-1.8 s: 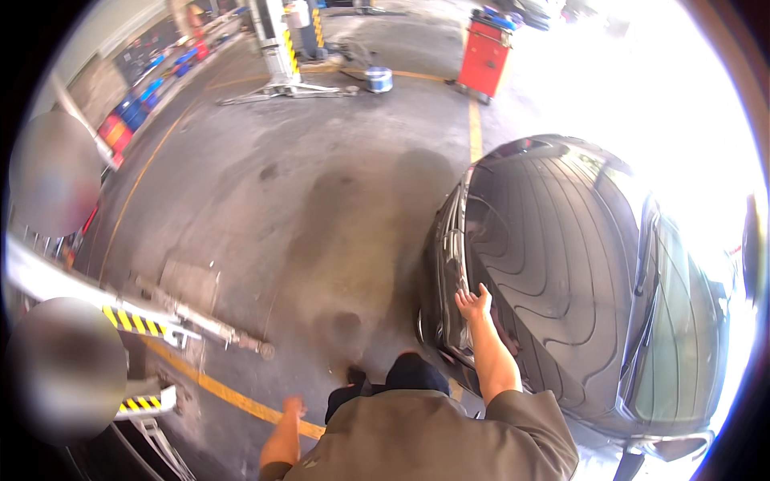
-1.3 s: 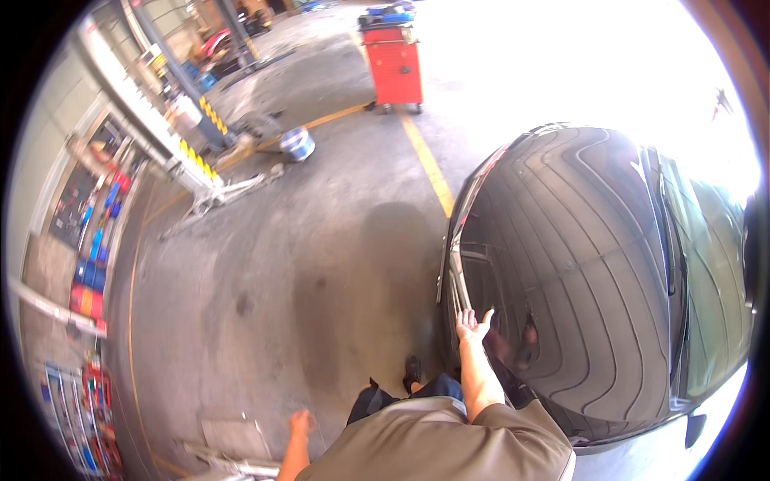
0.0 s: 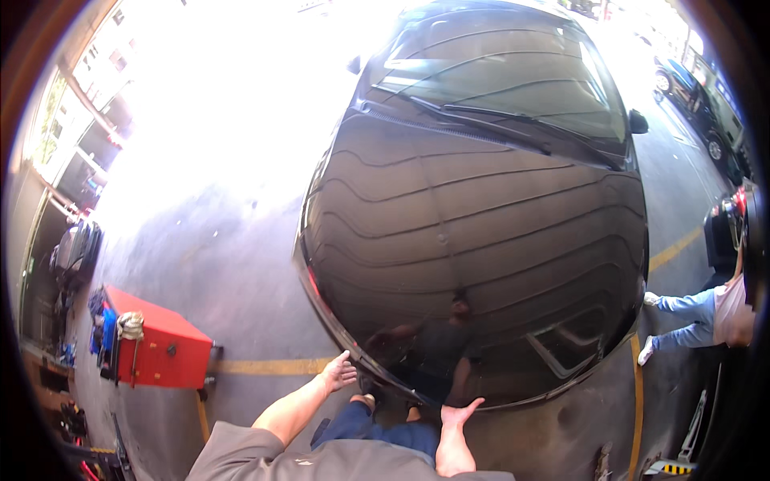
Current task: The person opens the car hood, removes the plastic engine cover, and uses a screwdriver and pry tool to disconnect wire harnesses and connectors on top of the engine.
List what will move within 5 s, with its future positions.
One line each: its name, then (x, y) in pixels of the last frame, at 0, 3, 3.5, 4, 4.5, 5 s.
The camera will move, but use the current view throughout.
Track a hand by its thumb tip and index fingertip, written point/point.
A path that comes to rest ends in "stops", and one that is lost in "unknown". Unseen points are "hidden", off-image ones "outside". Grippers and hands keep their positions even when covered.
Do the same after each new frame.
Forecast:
black car hood: (469, 253) hidden hidden (509, 81) stops
black plastic engine cover: hidden (449, 211) (449, 211) (449, 211) (466, 231) (471, 228)
left hand: (347, 350)/(348, 364) (287, 89)/(291, 90) (297, 83)/(300, 88) (334, 163)/(331, 159) (396, 238)/(401, 256) (391, 226)/(394, 238)

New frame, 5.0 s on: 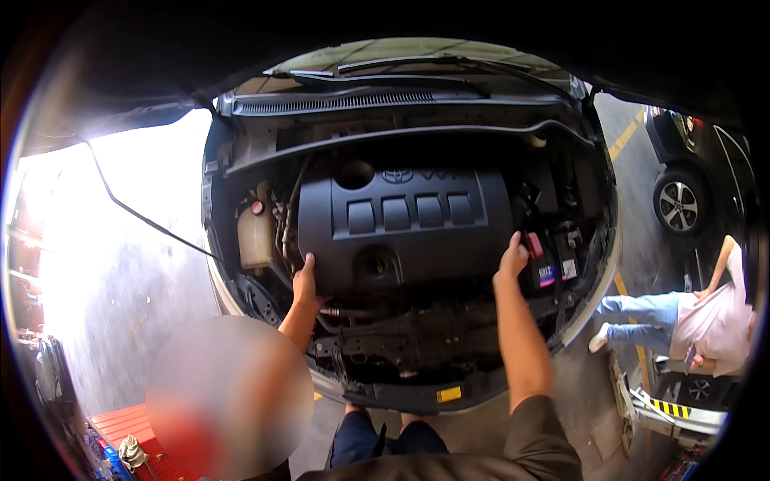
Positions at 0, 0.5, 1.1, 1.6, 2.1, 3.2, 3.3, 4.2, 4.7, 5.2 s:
black plastic engine cover: (407, 222) (399, 227) (396, 228) (405, 221) (501, 232) (569, 169) stops
left hand: (309, 256)/(318, 264) (300, 147)/(301, 165) (307, 145)/(314, 157) (313, 160)/(300, 170) (379, 94)/(372, 90) (323, 130)/(308, 119) (325, 127)/(310, 116) (328, 137)/(322, 124) stops
right hand: (511, 232)/(507, 241) (487, 119)/(493, 139) (474, 124)/(477, 132) (480, 157)/(480, 170) (608, 288)/(593, 283) (478, 188)/(476, 183) (467, 181)/(466, 174) (447, 169)/(454, 168) (448, 169)/(457, 177) (452, 173)/(452, 176)

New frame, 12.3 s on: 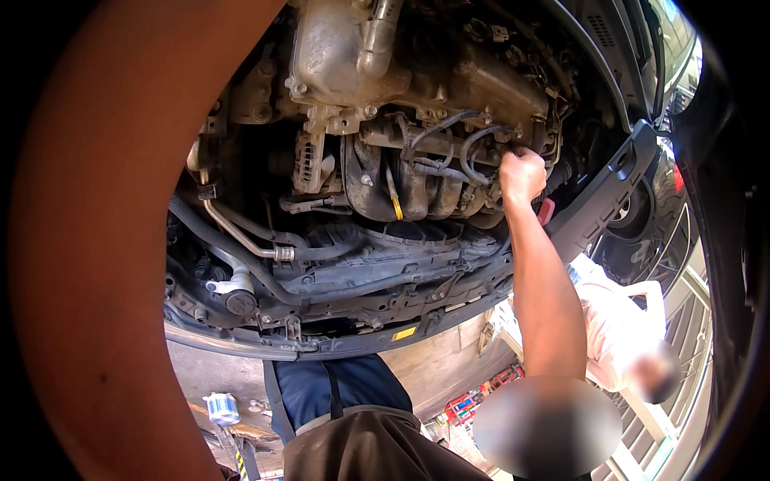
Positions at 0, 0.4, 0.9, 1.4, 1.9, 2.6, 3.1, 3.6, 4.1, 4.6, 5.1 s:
right hand: (512, 154)/(514, 151) (513, 155)/(514, 150) (513, 155)/(514, 151) (511, 155)/(513, 150) (509, 153)/(512, 151) (511, 149)/(516, 151) (511, 153)/(513, 149) (494, 144)/(496, 149) (478, 144)/(473, 147) stops

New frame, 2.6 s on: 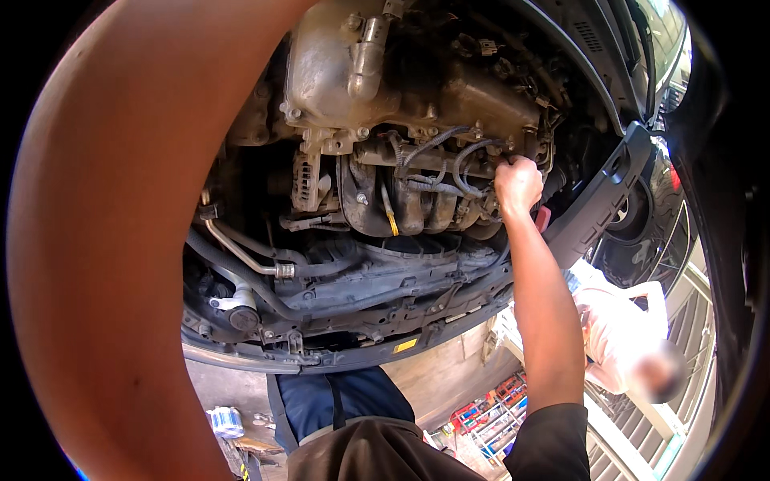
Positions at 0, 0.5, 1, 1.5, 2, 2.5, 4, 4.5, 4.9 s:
gray injector wire with connector: (467, 150) (467, 150) (467, 150) (461, 148) (466, 150) (464, 147) (457, 135) (465, 134) (466, 143)
left hand: outside outside outside outside outside outside (504, 14)/outside (460, 216)/(470, 194) (468, 211)/(456, 175)
right hand: (505, 160)/(510, 161) (505, 164)/(506, 159) (487, 157)/(489, 162) (471, 157)/(467, 160) (471, 159)/(472, 156) (471, 156)/(470, 159) (471, 154)/(472, 154) (475, 140)/(468, 144) (472, 149)/(476, 149)

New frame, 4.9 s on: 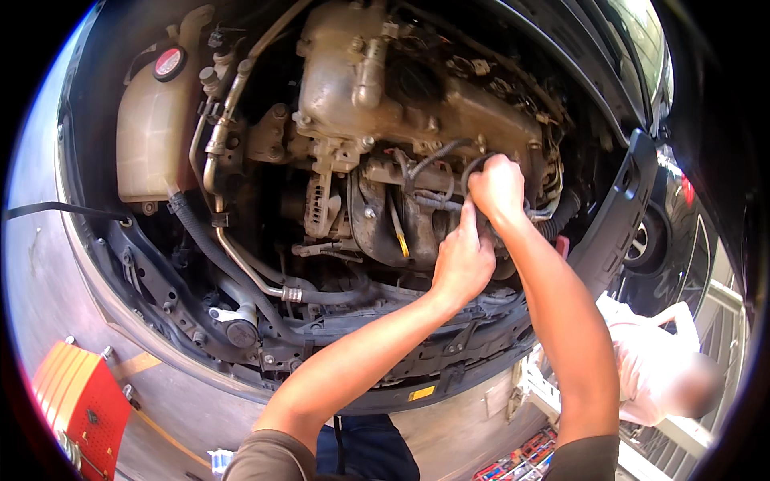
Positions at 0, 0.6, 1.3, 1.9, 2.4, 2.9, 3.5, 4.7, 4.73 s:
gray injector wire with connector: (473, 165) (476, 171) (476, 169) (473, 167) (473, 170) (455, 161) (461, 174) stops
left hand: (481, 233)/(467, 199) (481, 223)/(481, 196) (485, 221)/(484, 184) (482, 224)/(489, 186) (477, 228)/(472, 189) (469, 195)/(452, 170) (471, 194)/(471, 198) (468, 193)/(477, 185) (470, 193)/(479, 185)
right hand: (481, 173)/(486, 174) (484, 176)/(488, 179) (489, 175)/(491, 176) (486, 175)/(488, 176) (495, 169)/(489, 178) (469, 172)/(463, 176) (472, 179)/(469, 192) (459, 178)/(463, 188) (459, 179)/(463, 189)

